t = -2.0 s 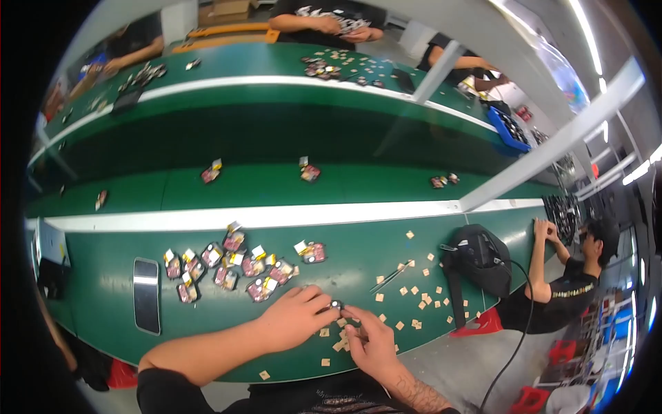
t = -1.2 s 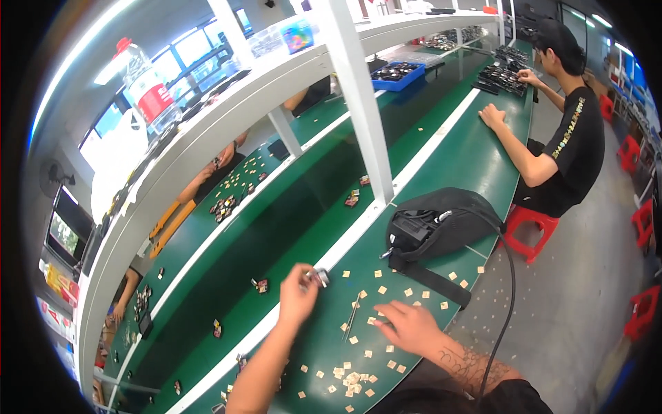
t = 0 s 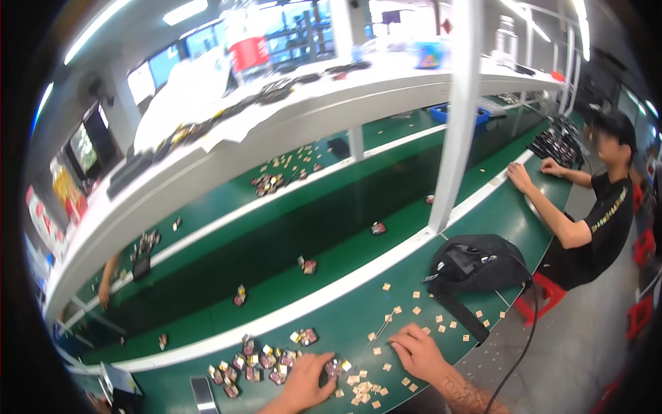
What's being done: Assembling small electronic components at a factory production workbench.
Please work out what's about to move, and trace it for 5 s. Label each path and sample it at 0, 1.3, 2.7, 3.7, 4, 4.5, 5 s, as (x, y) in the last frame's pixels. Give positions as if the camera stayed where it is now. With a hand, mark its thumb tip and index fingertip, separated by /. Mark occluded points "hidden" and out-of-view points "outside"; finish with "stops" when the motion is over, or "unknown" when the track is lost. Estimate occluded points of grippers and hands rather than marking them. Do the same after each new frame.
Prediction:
black module with red circuit board and battery: (334, 367) (334, 372) (334, 378) (331, 372) (327, 369) (326, 368) (320, 370)
black metal tweezers: hidden (371, 368) (356, 374) (354, 374) (356, 372) (358, 371) (349, 373)
left hand: (335, 379)/(330, 354) (336, 385)/(335, 369) (339, 389)/(340, 371) (337, 387)/(337, 381) (335, 387)/(336, 379) (334, 386)/(335, 377) (332, 387)/(330, 382)
right hand: (395, 344)/(391, 339) (368, 369)/(367, 365) (354, 376)/(345, 368) (352, 376)/(341, 368) (350, 375)/(337, 367) (347, 375)/(340, 366) (343, 372)/(339, 368)

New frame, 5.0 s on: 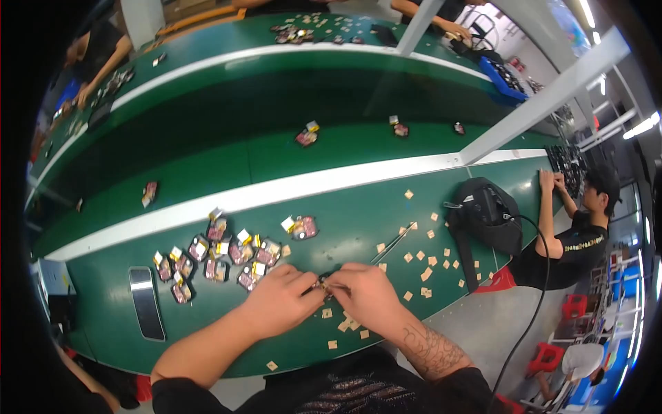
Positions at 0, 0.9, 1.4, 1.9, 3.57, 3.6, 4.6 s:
black module with red circuit board and battery: (322, 284) (326, 182) (354, 143) stops
black module with red circuit board and battery: (399, 128) (399, 128) (399, 128) (380, 226) (327, 288) stops
black metal tweezers: (339, 289) hidden hidden hidden (338, 293) (340, 294) (362, 287)
left hand: (317, 304)/(317, 297) (284, 180)/(284, 160) (395, 143)/(404, 117) (380, 232)/(401, 213) (327, 293)/(336, 251) (327, 294)/(336, 250) (322, 301)/(328, 282)
right hand: (332, 287)/(328, 280) (377, 278)/(385, 258) (401, 279)/(400, 270) (390, 289)/(392, 283) (328, 292)/(326, 280) (325, 295)/(322, 283) (346, 285)/(347, 279)

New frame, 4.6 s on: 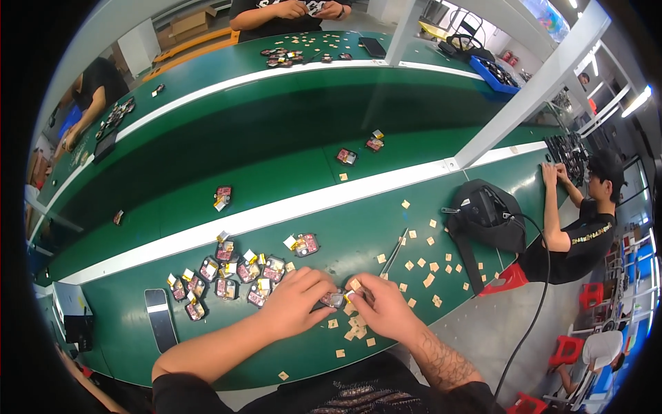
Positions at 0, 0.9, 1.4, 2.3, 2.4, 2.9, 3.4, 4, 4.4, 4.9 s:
black module with red circuit board and battery: (333, 299) (333, 298) (332, 297) (340, 304) (335, 303) (337, 242) (361, 192) (388, 136) stops
black module with red circuit board and battery: (374, 143) (374, 143) (374, 143) (374, 143) (374, 143) (374, 143) (374, 143) (432, 174) (357, 307) hidden
left hand: (328, 312)/(333, 293) (321, 315)/(332, 304) (327, 316)/(331, 302) (334, 318)/(337, 303) (335, 315)/(336, 297) (325, 246)/(324, 234) (373, 142)/(371, 127) (387, 180)/(397, 162) (329, 312)/(341, 287) (335, 311)/(351, 280)
right hand: (350, 295)/(350, 289) (354, 306)/(347, 294) (345, 306)/(342, 294) (348, 306)/(346, 294) (346, 306)/(345, 293) (368, 295)/(371, 280) (390, 285)/(398, 283) (400, 285)/(399, 277) (389, 294)/(386, 286) (361, 301)/(360, 294)

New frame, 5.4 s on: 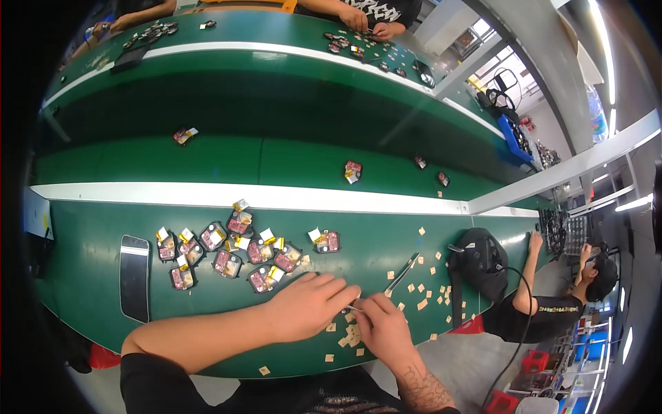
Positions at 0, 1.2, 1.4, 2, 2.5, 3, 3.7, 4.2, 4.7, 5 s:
black module with red circuit board and battery: hidden (349, 305) (349, 305) (351, 305) (350, 304) (351, 305) (363, 307) (371, 203) (394, 191) (407, 184)
black module with red circuit board and battery: (353, 172) (353, 172) (353, 172) (353, 172) (353, 172) (353, 172) (353, 172) (353, 172) (404, 180) (422, 184)
black metal tweezers: (357, 309) (382, 306) (368, 308) (376, 313) (363, 316) (362, 313) (366, 309) hidden hidden hidden
left hand: (331, 313)/(355, 291) (331, 314)/(346, 296) (329, 314)/(343, 299) (324, 318)/(338, 307) (323, 320)/(334, 307) (326, 317)/(341, 304) (329, 315)/(341, 302) (343, 200)/(343, 192) (398, 177)/(405, 153) (398, 178)/(404, 173)
right hand: (357, 314)/(355, 305) (371, 301)/(369, 292) (356, 304)/(358, 291) (361, 313)/(356, 300) (353, 312)/(350, 298) (348, 311)/(347, 296) (354, 307)/(359, 292) (381, 296)/(392, 281) (393, 297)/(399, 290) (383, 295)/(391, 287)

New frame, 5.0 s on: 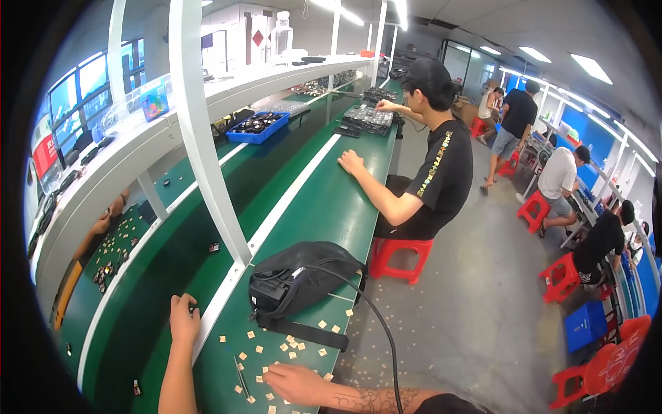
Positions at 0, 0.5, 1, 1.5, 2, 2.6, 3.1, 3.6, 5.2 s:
black module with red circuit board and battery: (167, 345) (165, 324) stops
black module with red circuit board and battery: (192, 308) outside outside outside outside outside outside outside outside
black metal tweezers: hidden hidden outside outside (266, 410) (266, 411) outside outside outside
left hand: (193, 314)/(190, 307) outside/(246, 413) outside/(235, 413) outside/(242, 412) outside outside outside outside outside
right hand: (274, 388)/(268, 379) (269, 400)/(253, 396) outside (264, 412)/(257, 410) outside/(255, 409) outside/(255, 411) outside outside outside

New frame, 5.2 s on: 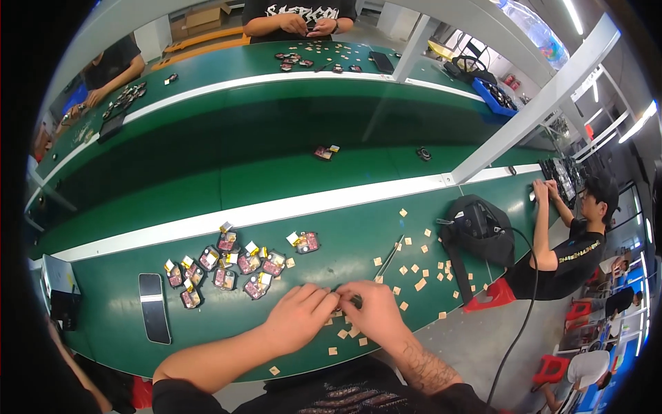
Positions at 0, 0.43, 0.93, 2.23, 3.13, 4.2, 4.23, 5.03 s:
black module with red circuit board and battery: (338, 298) (357, 307) (303, 168) (346, 157) stops
black module with red circuit board and battery: (325, 153) (325, 153) (325, 153) (347, 299) (344, 305) stops
black metal tweezers: (355, 301) (367, 298) (380, 294) (351, 304) (363, 306) hidden hidden hidden
left hand: (325, 319)/(335, 298) (337, 311)/(338, 294) (293, 173)/(288, 164) (335, 317)/(351, 281) (335, 318)/(352, 285) (333, 318)/(346, 295) stops
right hand: (342, 299)/(341, 290) (346, 304)/(347, 295) (372, 293)/(378, 278) (357, 307)/(358, 301) (357, 310)/(354, 305) (360, 316)/(346, 305) stops

